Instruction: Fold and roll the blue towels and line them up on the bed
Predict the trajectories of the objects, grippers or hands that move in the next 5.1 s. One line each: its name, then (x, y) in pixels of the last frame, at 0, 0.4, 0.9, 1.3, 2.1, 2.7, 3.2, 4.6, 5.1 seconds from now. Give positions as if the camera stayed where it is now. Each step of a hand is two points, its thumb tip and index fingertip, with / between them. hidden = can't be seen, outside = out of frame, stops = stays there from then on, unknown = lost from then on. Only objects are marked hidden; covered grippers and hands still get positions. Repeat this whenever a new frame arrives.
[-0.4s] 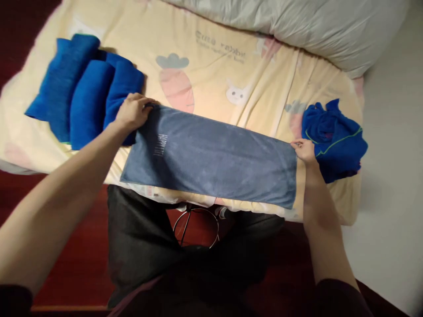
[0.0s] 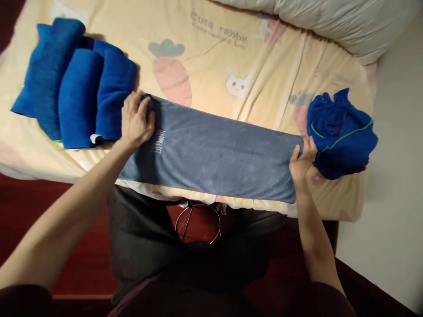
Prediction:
gray-blue towel with white lettering: (219, 155) (220, 157) (216, 158) (211, 157) (211, 155) (210, 154) (215, 161) (230, 251) (207, 315)
left hand: (155, 113)/(150, 99) (153, 154)/(149, 135) (146, 181)/(139, 162) (205, 219)/(204, 203) (223, 197)/(221, 200) (223, 194)/(225, 193) (209, 211)/(214, 214) unknown
right hand: (298, 149)/(302, 140) (284, 185)/(289, 172) (289, 195)/(291, 183) (281, 168)/(277, 161) (237, 125)/(234, 117) (233, 118)/(232, 116) (244, 101)/(244, 103) unknown

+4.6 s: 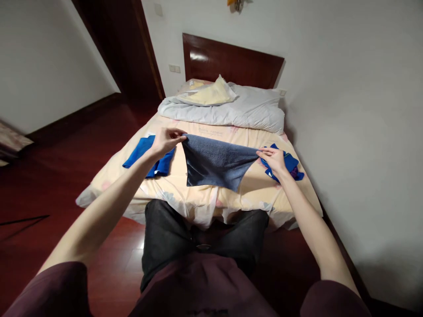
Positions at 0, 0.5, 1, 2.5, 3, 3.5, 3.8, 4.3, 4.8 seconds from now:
gray-blue towel with white lettering: (218, 162) (215, 173) (212, 155) (212, 174) (211, 177) (211, 180) stops
left hand: (189, 137)/(186, 135) (179, 150)/(178, 149) (192, 128)/(189, 128) (186, 186)/(184, 184) (186, 193)/(183, 192) (189, 185)/(187, 186) (195, 171)/(193, 173) (199, 159)/(195, 160) (196, 156)/(194, 157)
right hand: (255, 152)/(258, 151) (257, 164)/(260, 161) (241, 139)/(246, 140) (231, 193)/(237, 193) (230, 198)/(236, 197) (230, 191)/(237, 189) (230, 177)/(237, 176) (229, 162)/(233, 164) (231, 159)/(233, 161)

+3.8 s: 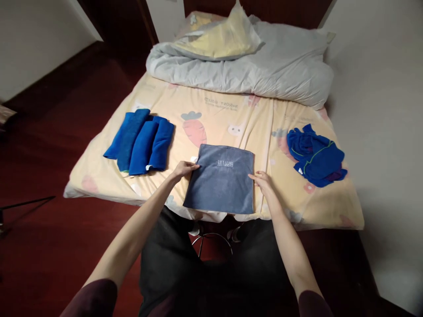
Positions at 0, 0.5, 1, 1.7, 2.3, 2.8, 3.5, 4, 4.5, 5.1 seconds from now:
gray-blue towel with white lettering: (221, 180) (222, 178) (222, 175) (221, 173) (221, 172) (221, 173) (222, 170) (224, 173) (222, 174) (221, 177)
left hand: (201, 167)/(198, 168) (206, 147)/(202, 147) (202, 142)/(200, 142) (207, 141)/(207, 135) (217, 149)/(212, 139) (214, 148)/(209, 138) (221, 169)/(221, 157) (209, 188)/(209, 174) (202, 170)/(198, 157) (208, 153)/(205, 143)
right hand: (247, 175)/(256, 173) (247, 152)/(251, 154) (249, 147)/(252, 149) (246, 150)/(249, 146) (234, 154)/(239, 145) (240, 152)/(246, 144) (224, 170)/(227, 159) (231, 190)/(234, 178) (242, 180)/(242, 174) (243, 157)/(248, 150)

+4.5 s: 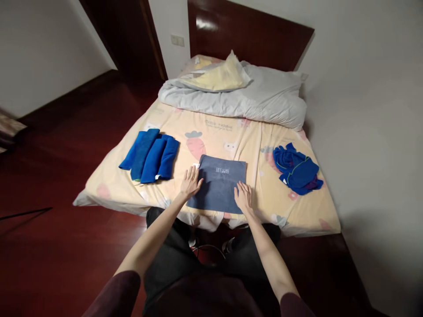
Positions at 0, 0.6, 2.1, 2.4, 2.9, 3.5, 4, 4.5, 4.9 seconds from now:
left hand: (202, 180)/(198, 170) (207, 166)/(204, 158) (192, 213)/(199, 203) (191, 209)/(200, 203) (190, 205)/(198, 198) (194, 198)/(196, 196) (193, 198)/(190, 205) (192, 198)/(187, 206) (192, 198)/(185, 206)
right hand: (235, 189)/(235, 184) (237, 169)/(240, 164) (243, 219)/(240, 208) (239, 216)/(234, 207) (243, 211)/(237, 204) (242, 203)/(240, 201) (244, 202)/(243, 207) (245, 201)/(244, 202) (244, 201)/(244, 202)

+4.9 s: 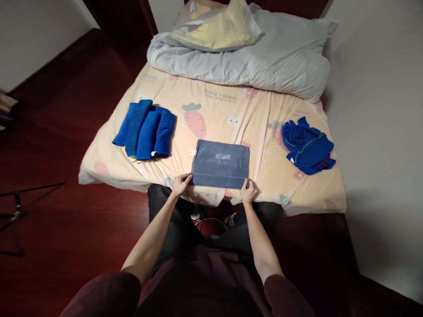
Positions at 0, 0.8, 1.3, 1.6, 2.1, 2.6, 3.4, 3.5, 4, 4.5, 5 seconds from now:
left hand: (192, 175)/(185, 183) (192, 176)/(190, 175) (207, 187)/(214, 180) (202, 185)/(208, 175) (194, 178)/(200, 173) (194, 176)/(197, 171) (192, 170)/(192, 176) (192, 170)/(192, 174) (191, 173)/(191, 175) (192, 173)/(191, 171) (193, 172)/(191, 170)
right hand: (247, 179)/(247, 181) (248, 178)/(252, 179) (233, 190)/(228, 181) (239, 187)/(233, 177) (244, 184)/(239, 176) (245, 183)/(242, 176) (247, 176)/(245, 181) (246, 176)/(245, 181) (247, 177)/(246, 180) (246, 177)/(247, 178) (247, 177)/(249, 176)

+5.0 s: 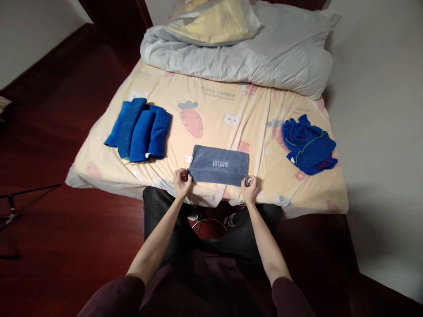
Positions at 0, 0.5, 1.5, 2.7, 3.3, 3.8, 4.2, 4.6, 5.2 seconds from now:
left hand: (189, 174)/(188, 172) (191, 175)/(195, 170) (190, 177)/(193, 171) (189, 171)/(188, 176) (190, 172)/(189, 174) (190, 172)/(186, 171) (190, 173)/(187, 171) (190, 175)/(193, 173) (196, 182)/(200, 170)
right hand: (245, 179)/(247, 178) (245, 180)/(240, 177) (246, 185)/(241, 175) (248, 179)/(246, 182) (247, 180)/(245, 181) (246, 181)/(246, 179) (246, 183)/(246, 177) (245, 183)/(239, 177) (241, 186)/(240, 174)

